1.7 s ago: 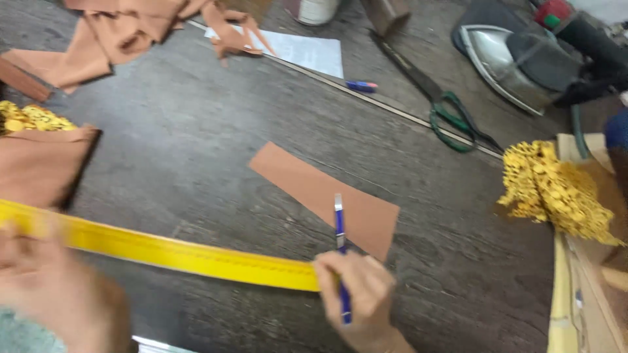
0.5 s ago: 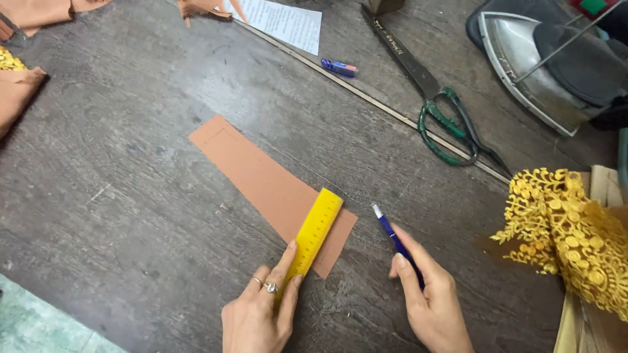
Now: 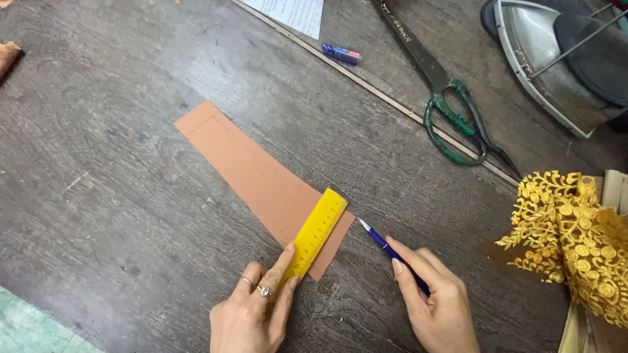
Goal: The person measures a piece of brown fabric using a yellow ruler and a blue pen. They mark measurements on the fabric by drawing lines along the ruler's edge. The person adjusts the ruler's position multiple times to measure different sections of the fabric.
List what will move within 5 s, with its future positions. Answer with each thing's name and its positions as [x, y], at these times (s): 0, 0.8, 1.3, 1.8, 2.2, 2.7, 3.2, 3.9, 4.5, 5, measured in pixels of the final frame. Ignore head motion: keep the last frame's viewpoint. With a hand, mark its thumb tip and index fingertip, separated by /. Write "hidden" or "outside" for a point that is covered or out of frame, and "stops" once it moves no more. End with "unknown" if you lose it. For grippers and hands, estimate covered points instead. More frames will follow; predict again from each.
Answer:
right hand: [397, 266]/[388, 238] [397, 265]/[388, 238] [396, 267]/[387, 239] [391, 263]/[381, 239] [387, 258]/[375, 236] [389, 261]/[378, 239] [385, 254]/[375, 231] [385, 254]/[376, 231] [382, 260]/[372, 238] [383, 261]/[371, 239]

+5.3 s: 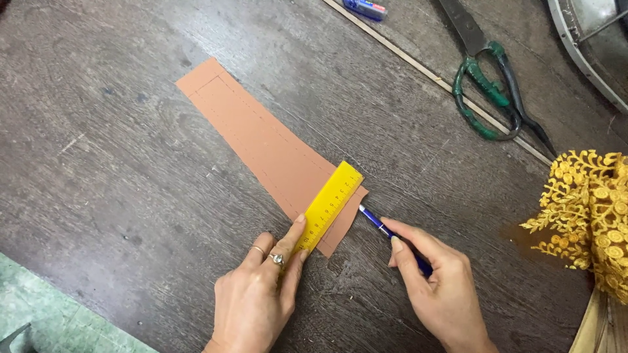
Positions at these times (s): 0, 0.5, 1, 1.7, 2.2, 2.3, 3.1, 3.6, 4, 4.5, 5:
yellow ruler: [322, 212] [319, 212] [311, 229] stops
blue pen: [395, 239] [398, 244] [398, 245] [394, 246] [393, 245] [394, 243] [391, 247] [401, 243] [399, 238] [398, 233] [402, 228]
left hand: [301, 254]/[297, 217] [297, 257]/[293, 219] [286, 276]/[283, 238] [287, 276]/[284, 239] stops

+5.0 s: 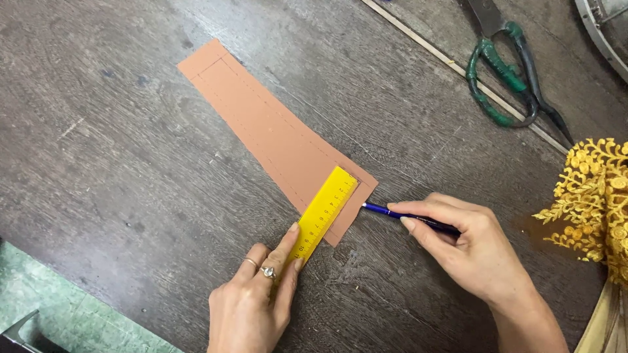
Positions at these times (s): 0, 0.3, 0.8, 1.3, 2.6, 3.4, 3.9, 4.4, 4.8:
yellow ruler: [318, 217] [318, 217] [318, 216] [319, 217] [310, 235] [310, 234] stops
blue pen: [411, 219] [410, 222] [412, 224] [409, 228] [405, 239] [400, 240] [398, 244] [392, 250] [395, 246]
left hand: [296, 264]/[292, 225] [297, 264]/[291, 226] [297, 264]/[291, 226] [297, 264]/[293, 225] [288, 282]/[282, 246] [288, 280]/[283, 244] stops
right hand: [405, 225]/[390, 210] [406, 227]/[390, 212] [408, 230]/[394, 211] [405, 232]/[390, 213] [401, 241]/[388, 223] [395, 243]/[381, 225] [392, 247]/[378, 229] [389, 253]/[373, 236] [392, 250]/[377, 231]

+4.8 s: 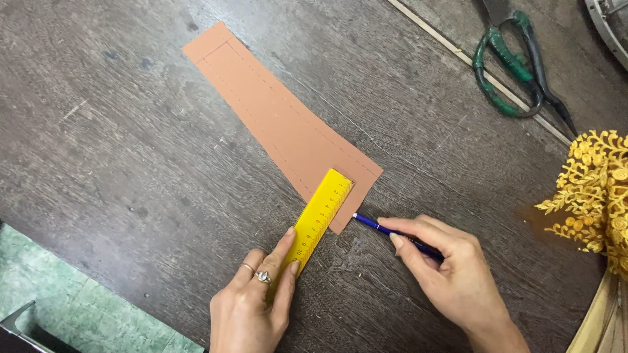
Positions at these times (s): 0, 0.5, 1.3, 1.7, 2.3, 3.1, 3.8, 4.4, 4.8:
yellow ruler: [314, 221] [313, 220] [315, 220] [314, 220] [314, 219] [311, 219] [264, 204] [256, 201] [278, 130]
blue pen: [398, 236] [396, 240] [395, 240] [395, 242] [392, 245] [393, 237] [436, 230] [332, 247] [311, 293]
left hand: [293, 267]/[287, 230] [293, 267]/[288, 230] [293, 267]/[287, 229] [293, 266]/[288, 229] [292, 266]/[287, 229] [291, 266]/[286, 229] [241, 252]/[232, 204] [198, 197]/[251, 169] [201, 107]/[263, 97]
right hand: [395, 240]/[380, 222] [394, 244]/[378, 227] [393, 243]/[376, 227] [392, 246]/[376, 228] [390, 250]/[374, 235] [393, 243]/[377, 226] [440, 250]/[431, 236] [300, 218]/[281, 245] [305, 291]/[313, 257]

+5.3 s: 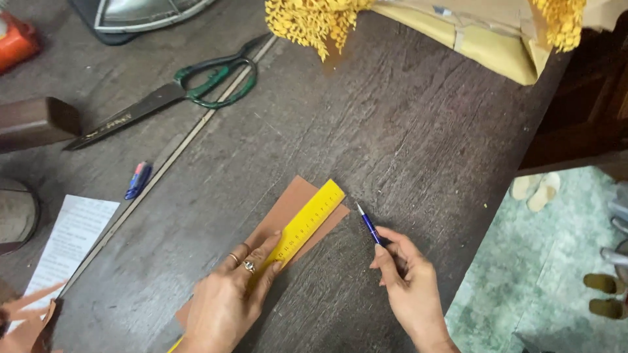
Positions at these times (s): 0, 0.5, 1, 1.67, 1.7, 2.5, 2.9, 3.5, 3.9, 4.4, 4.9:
blue pen: [378, 239] [375, 239] [375, 238] [376, 238] [376, 238] [374, 245] [374, 249] [366, 251] [363, 253] [363, 248] [378, 249]
right hand: [378, 249]/[375, 230] [381, 249]/[374, 231] [380, 249]/[374, 231] [381, 248]/[374, 231] [381, 248]/[374, 231] [375, 254]/[368, 236] [373, 256]/[365, 240] [366, 257]/[356, 242] [363, 260]/[352, 244] [363, 252]/[352, 238] [376, 257]/[365, 241]

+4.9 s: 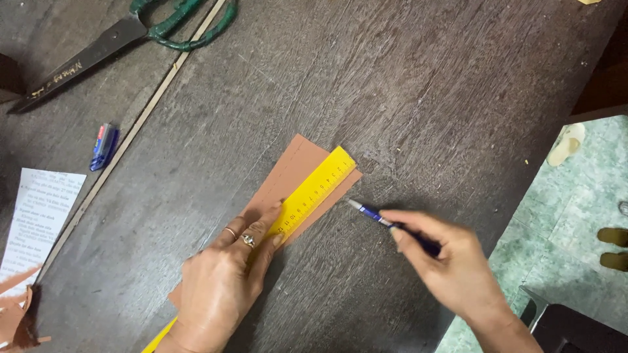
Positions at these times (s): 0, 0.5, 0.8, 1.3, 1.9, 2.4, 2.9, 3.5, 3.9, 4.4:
blue pen: [394, 227] [390, 217] [379, 224] [379, 221] [387, 216] [381, 218] [391, 210] [392, 209] [395, 205] [399, 202]
right hand: [393, 236]/[379, 218] [389, 225]/[376, 209] [379, 230]/[364, 213] [377, 227]/[364, 209] [384, 222]/[371, 204] [380, 223]/[365, 207] [388, 217]/[374, 200] [391, 214]/[377, 198] [394, 211]/[381, 194] [397, 209]/[385, 192]

